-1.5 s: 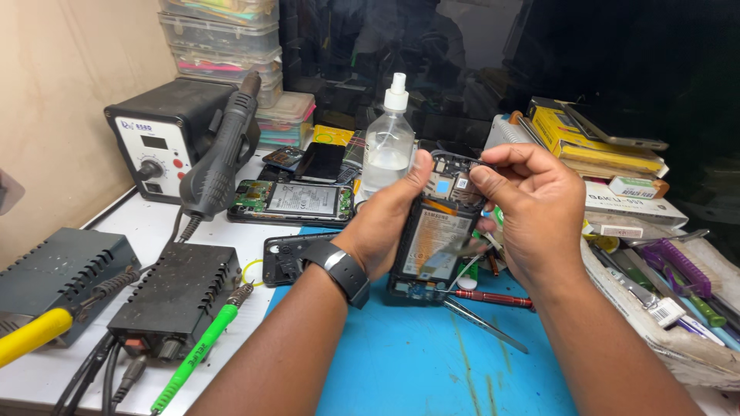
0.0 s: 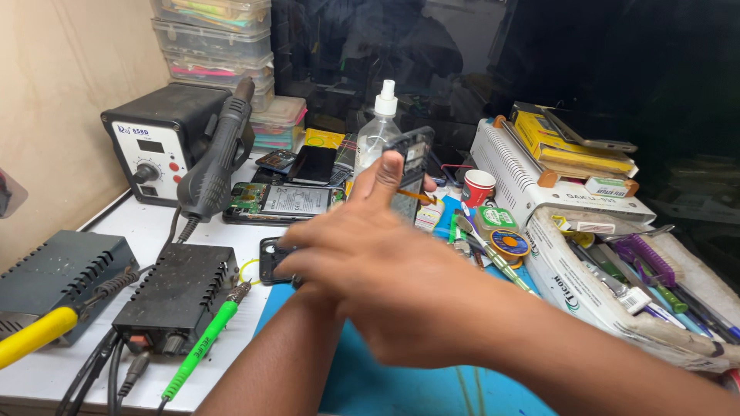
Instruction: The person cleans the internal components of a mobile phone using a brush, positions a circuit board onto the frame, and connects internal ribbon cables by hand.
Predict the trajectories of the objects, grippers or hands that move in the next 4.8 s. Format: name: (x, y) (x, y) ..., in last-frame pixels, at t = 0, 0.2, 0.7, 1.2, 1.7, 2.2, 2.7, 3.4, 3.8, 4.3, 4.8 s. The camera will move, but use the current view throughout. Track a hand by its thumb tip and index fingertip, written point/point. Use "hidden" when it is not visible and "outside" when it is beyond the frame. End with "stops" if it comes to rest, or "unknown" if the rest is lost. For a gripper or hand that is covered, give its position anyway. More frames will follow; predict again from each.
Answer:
opened Samsung phone frame with battery: (405, 185) (402, 197) (405, 201) (412, 206) (419, 209) stops
white and green toothbrush: (497, 259) (497, 259) (497, 259) (466, 242) (490, 217) (523, 181) (524, 159) (495, 185) (499, 189) (500, 182) (516, 172)
left hand: (380, 172)/(410, 191) (377, 149)/(424, 172) (364, 144)/(425, 156) (383, 150)/(445, 172) (381, 145)/(460, 169) (380, 140)/(460, 166) (375, 140)/(453, 171) (374, 138)/(445, 167) (381, 139)/(445, 168) stops
right hand: (354, 309)/(299, 271) (490, 190)/(486, 177) (496, 253)/(490, 239) (492, 263)/(483, 244) (483, 255)/(480, 234) (516, 173)/(511, 147) (499, 182)/(502, 140) (489, 198)/(484, 187) (490, 195)/(488, 189) (490, 193)/(489, 186) (499, 184)/(497, 176)

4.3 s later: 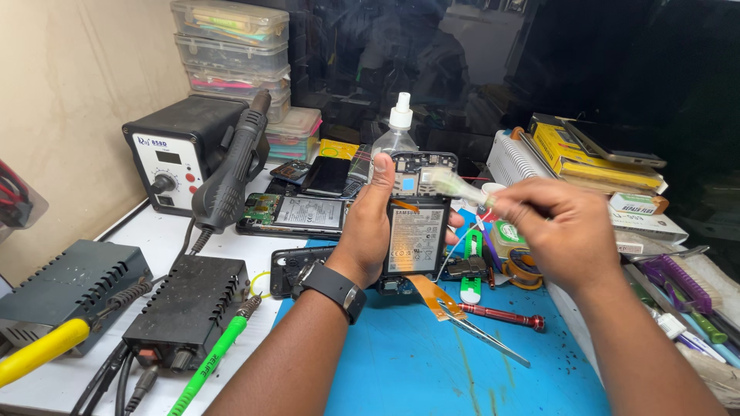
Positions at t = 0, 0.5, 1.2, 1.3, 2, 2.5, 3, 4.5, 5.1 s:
opened Samsung phone frame with battery: (416, 224) (418, 226) (418, 230) (421, 230) (425, 240) (424, 241) (429, 247) (426, 243) (423, 243)
white and green toothbrush: (491, 202) (507, 192) (486, 218) (498, 195) (474, 220) (485, 199) (489, 197) (479, 201) (470, 214)
left hand: (381, 154)/(447, 182) (383, 157)/(447, 184) (388, 156)/(450, 189) (385, 158)/(451, 188) (398, 165)/(460, 201) (391, 168)/(457, 200) (400, 174)/(463, 205) (389, 169)/(457, 201) (391, 167)/(454, 204)
right hand: (496, 206)/(494, 199) (504, 197)/(503, 188) (492, 215)/(490, 208) (498, 205)/(498, 197) (481, 215)/(477, 213) (487, 203)/(483, 199) (489, 197)/(487, 194) (482, 204)/(478, 199) (472, 213)/(470, 209)

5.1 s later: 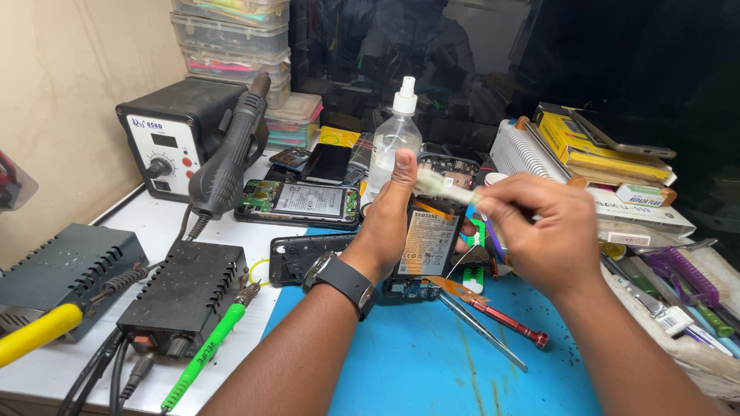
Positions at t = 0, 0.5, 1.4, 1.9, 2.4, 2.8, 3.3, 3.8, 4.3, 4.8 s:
opened Samsung phone frame with battery: (430, 231) (430, 235) (432, 234) (431, 229) (429, 224) (425, 216) (423, 213) (420, 212) (422, 209) (429, 221)
white and green toothbrush: (480, 202) (491, 185) (499, 185) (487, 199) (472, 209) (503, 183) (505, 182) (496, 188) (500, 186) (470, 207)
left hand: (400, 152)/(462, 192) (402, 152)/(468, 187) (405, 153)/(471, 188) (396, 150)/(467, 182) (388, 145)/(461, 178) (373, 143)/(453, 167) (371, 141)/(452, 168) (366, 137)/(451, 160) (370, 138)/(447, 158) (386, 146)/(455, 171)
right hand: (482, 201)/(480, 197) (494, 189)/(491, 184) (498, 187)/(495, 185) (494, 193)/(492, 192) (487, 201)/(484, 200) (501, 187)/(498, 185) (504, 188)/(502, 184) (503, 189)/(501, 185) (504, 191)/(504, 184) (477, 207)/(472, 202)

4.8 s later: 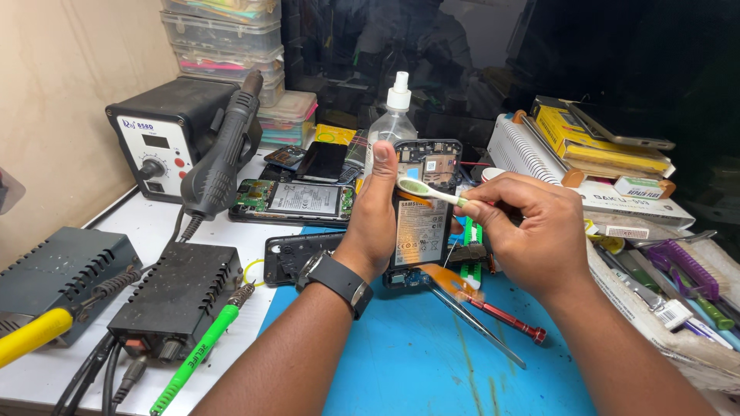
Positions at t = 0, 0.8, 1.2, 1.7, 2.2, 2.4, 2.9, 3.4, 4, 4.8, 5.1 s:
opened Samsung phone frame with battery: (422, 217) (421, 219) (426, 222) (419, 210) (421, 215) (424, 216) (420, 217) (415, 211) (411, 203) (397, 197) (399, 196)
white and green toothbrush: (462, 202) (484, 176) (463, 190) (471, 189) (468, 189) (463, 189) (458, 204) (500, 172) (539, 154) (498, 262) (520, 306)
left hand: (376, 142)/(448, 166) (382, 144)/(455, 167) (387, 148)/(456, 173) (366, 141)/(443, 159) (374, 141)/(450, 164) (384, 143)/(456, 172) (381, 145)/(451, 173) (373, 137)/(444, 160) (361, 134)/(435, 157) (351, 135)/(418, 159) (356, 135)/(421, 159)
right hand: (470, 201)/(465, 197) (488, 179)/(489, 176) (478, 186)/(476, 182) (480, 189)/(476, 187) (478, 188)/(476, 186) (478, 187)/(477, 183) (468, 203)/(464, 200) (507, 173)/(505, 172) (538, 157)/(540, 152) (503, 253)/(493, 253) (480, 263)/(457, 229)

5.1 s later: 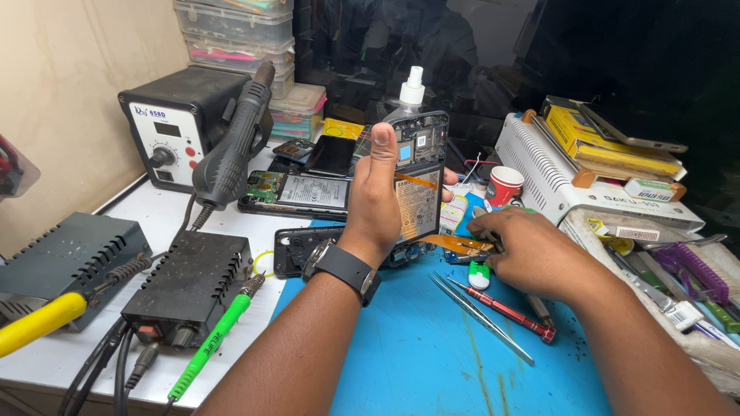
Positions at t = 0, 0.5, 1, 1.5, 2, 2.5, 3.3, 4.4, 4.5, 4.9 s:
opened Samsung phone frame with battery: (416, 192) (419, 194) (429, 210) (442, 235) stops
blue phone circuit board: (472, 251) (470, 244) (532, 141) (473, 173) (461, 180) (468, 181) (468, 182) (460, 181) stops
left hand: (377, 128)/(439, 155) (380, 129)/(441, 158) (388, 126)/(462, 159) (415, 151)/(484, 184) (414, 149)/(475, 181) (429, 154)/(469, 171) (445, 158)/(466, 176) (456, 176)/(450, 169) stops
right hand: (492, 262)/(469, 227) (487, 261)/(475, 213) (532, 177)/(564, 127) (483, 203)/(500, 152) (470, 213)/(471, 178) (473, 214)/(473, 179) (475, 215)/(471, 186) (474, 211)/(484, 169) (472, 216)/(483, 169) (468, 216)/(484, 170)

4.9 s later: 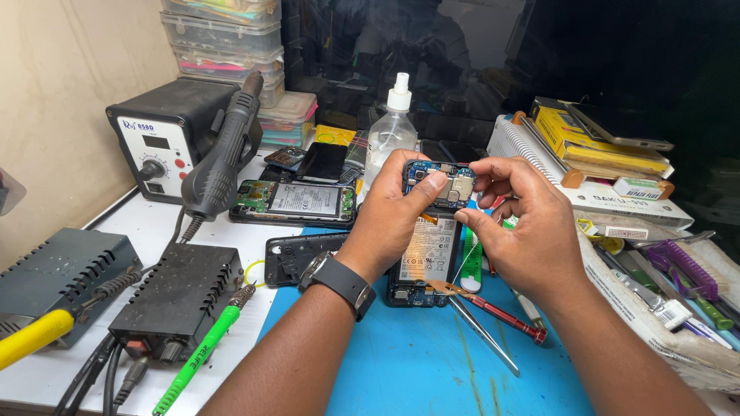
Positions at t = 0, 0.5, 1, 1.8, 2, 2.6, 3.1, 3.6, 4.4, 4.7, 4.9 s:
left hand: (440, 176)/(437, 170) (438, 176)/(436, 170) (404, 151)/(434, 169) (401, 149)/(434, 170) (402, 148)/(436, 168) (401, 151)/(436, 167) (431, 207)/(437, 155) (429, 201)/(438, 157) (428, 194)/(436, 157) (433, 193)/(441, 159) (438, 193)/(448, 161)
right hand: (454, 217)/(469, 172) (457, 218)/(469, 167) (461, 215)/(460, 193) (462, 213)/(471, 186) (459, 212)/(469, 185) (458, 211)/(470, 192) (456, 216)/(467, 200) (454, 217)/(461, 199) (451, 209)/(459, 192) (473, 193)/(480, 169) (470, 196)/(466, 178)

